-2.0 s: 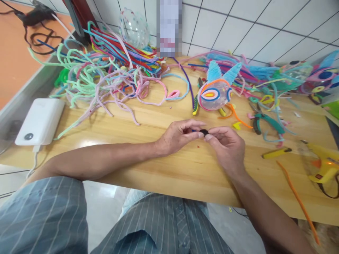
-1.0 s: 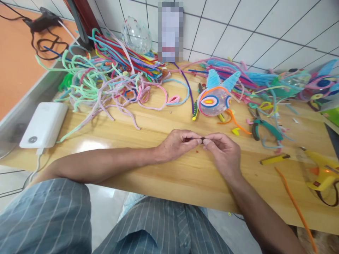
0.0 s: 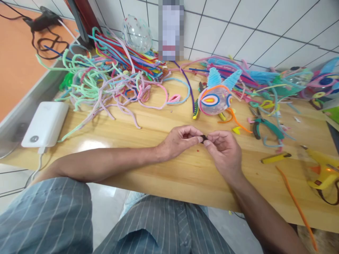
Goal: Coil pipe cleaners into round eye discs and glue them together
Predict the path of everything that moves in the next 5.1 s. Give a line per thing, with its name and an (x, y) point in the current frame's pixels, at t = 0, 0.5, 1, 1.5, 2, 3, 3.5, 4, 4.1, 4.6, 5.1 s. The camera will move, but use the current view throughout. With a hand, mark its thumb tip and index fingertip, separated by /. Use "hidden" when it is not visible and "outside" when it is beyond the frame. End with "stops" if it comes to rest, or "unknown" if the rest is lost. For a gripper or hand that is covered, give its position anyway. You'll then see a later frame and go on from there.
black pipe cleaner coil: (204, 138) (203, 141) (203, 141) (198, 145) (203, 142) (201, 144) (200, 141) (199, 134) stops
yellow hot glue gun: (324, 162) (324, 162) (324, 162) (324, 162) (324, 162) (324, 162) (333, 168) (315, 148) (283, 147) (242, 141) (239, 141)
left hand: (205, 140)/(201, 139) (204, 140)/(200, 141) (204, 140)/(203, 142) (196, 141)/(197, 145) (203, 142)/(200, 143) (198, 145)/(194, 147) (198, 142)/(194, 143) (196, 136)/(192, 138) stops
right hand: (205, 141)/(209, 136) (205, 143)/(202, 140) (206, 142)/(205, 140) (201, 145)/(199, 144) (205, 142)/(205, 141) (234, 153)/(234, 147) (315, 166)/(324, 176) (291, 154)/(285, 152) (261, 152)/(261, 152) (233, 147)/(229, 146) (231, 147)/(228, 147)

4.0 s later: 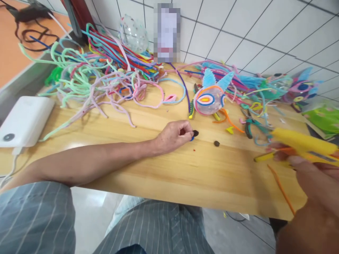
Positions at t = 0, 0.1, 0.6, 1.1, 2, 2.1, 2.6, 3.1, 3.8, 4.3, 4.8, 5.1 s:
yellow hot glue gun: (303, 144) (275, 143) (237, 139) (234, 139) (234, 140) (236, 140) (236, 140) (233, 139) (236, 139) stops
right hand: (282, 150)/(277, 149) (255, 149)/(254, 150) (229, 145)/(225, 145) (226, 145)/(223, 146) (227, 146)/(226, 149) (228, 147)/(225, 147) (227, 147)/(224, 146) (227, 146)/(223, 145) (228, 146)/(223, 144) (229, 147)/(224, 143) (227, 146)/(222, 142) (227, 146)/(225, 145)

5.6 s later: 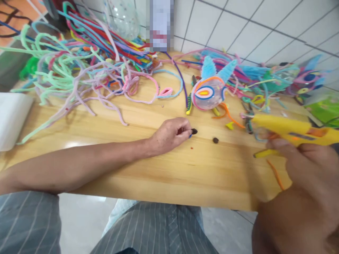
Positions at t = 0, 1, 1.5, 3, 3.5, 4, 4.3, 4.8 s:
black pipe cleaner coil: (194, 131) (197, 130) (204, 148) (202, 149) (202, 148) (201, 148) (200, 141) (196, 125)
yellow hot glue gun: (296, 131) (307, 151) stops
left hand: (190, 132)/(187, 136) (193, 131)/(190, 135) (197, 150)/(197, 150) (195, 149)/(201, 150) (195, 148)/(200, 150) (194, 149)/(198, 151) (195, 142)/(198, 143) (196, 127)/(187, 129)

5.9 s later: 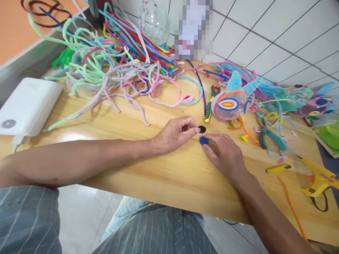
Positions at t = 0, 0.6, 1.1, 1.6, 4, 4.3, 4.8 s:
black pipe cleaner coil: (202, 129) (202, 130) (203, 131) (203, 131) (204, 164) (203, 161) (202, 159)
yellow hot glue gun: (319, 174) (319, 174) (319, 174) (319, 174) (256, 155) (243, 151) (237, 152)
left hand: (201, 130)/(196, 133) (201, 131)/(197, 134) (201, 131)/(197, 135) (201, 132)/(197, 135) (202, 163)/(199, 164) (201, 159)/(199, 161) (201, 157)/(200, 159)
right hand: (206, 144)/(204, 139) (208, 143)/(203, 139) (210, 141)/(205, 138) (209, 143)/(205, 139) (249, 162)/(245, 164) (240, 158)/(236, 161) (235, 160)/(239, 166)

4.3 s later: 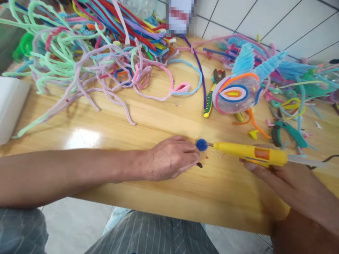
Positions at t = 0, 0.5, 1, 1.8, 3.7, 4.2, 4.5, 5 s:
black pipe cleaner coil: (200, 165) (199, 162) (198, 162) (198, 162) (198, 162) (200, 161) (202, 156) (203, 146)
yellow hot glue gun: (250, 153) (241, 150) (238, 150) (235, 149) hidden hidden outside outside
left hand: (197, 163)/(195, 165) (197, 162)/(197, 162) (196, 161)/(195, 163) (196, 161)/(195, 163) (195, 161)/(197, 163) (195, 158)/(197, 162) (197, 154)/(198, 156) (202, 147)/(195, 149)
right hand: (246, 162)/(241, 163) (240, 163)/(244, 169) (238, 163)/(242, 169) (238, 164)/(238, 166) unknown

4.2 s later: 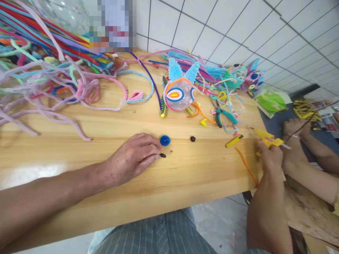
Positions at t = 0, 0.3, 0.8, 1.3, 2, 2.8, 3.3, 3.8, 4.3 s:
black pipe cleaner coil: (163, 155) (162, 151) (160, 142) (163, 148) (165, 145) (166, 144) (168, 139) (165, 139) (164, 140)
yellow hot glue gun: (268, 138) (248, 141) stops
left hand: (157, 154)/(161, 157) (157, 150)/(160, 152) (158, 143)/(155, 147) (156, 155)/(161, 153) (161, 146)/(162, 144) (169, 141)/(163, 142) (156, 133)/(155, 135) (157, 139)/(159, 140) (159, 142)/(163, 140)

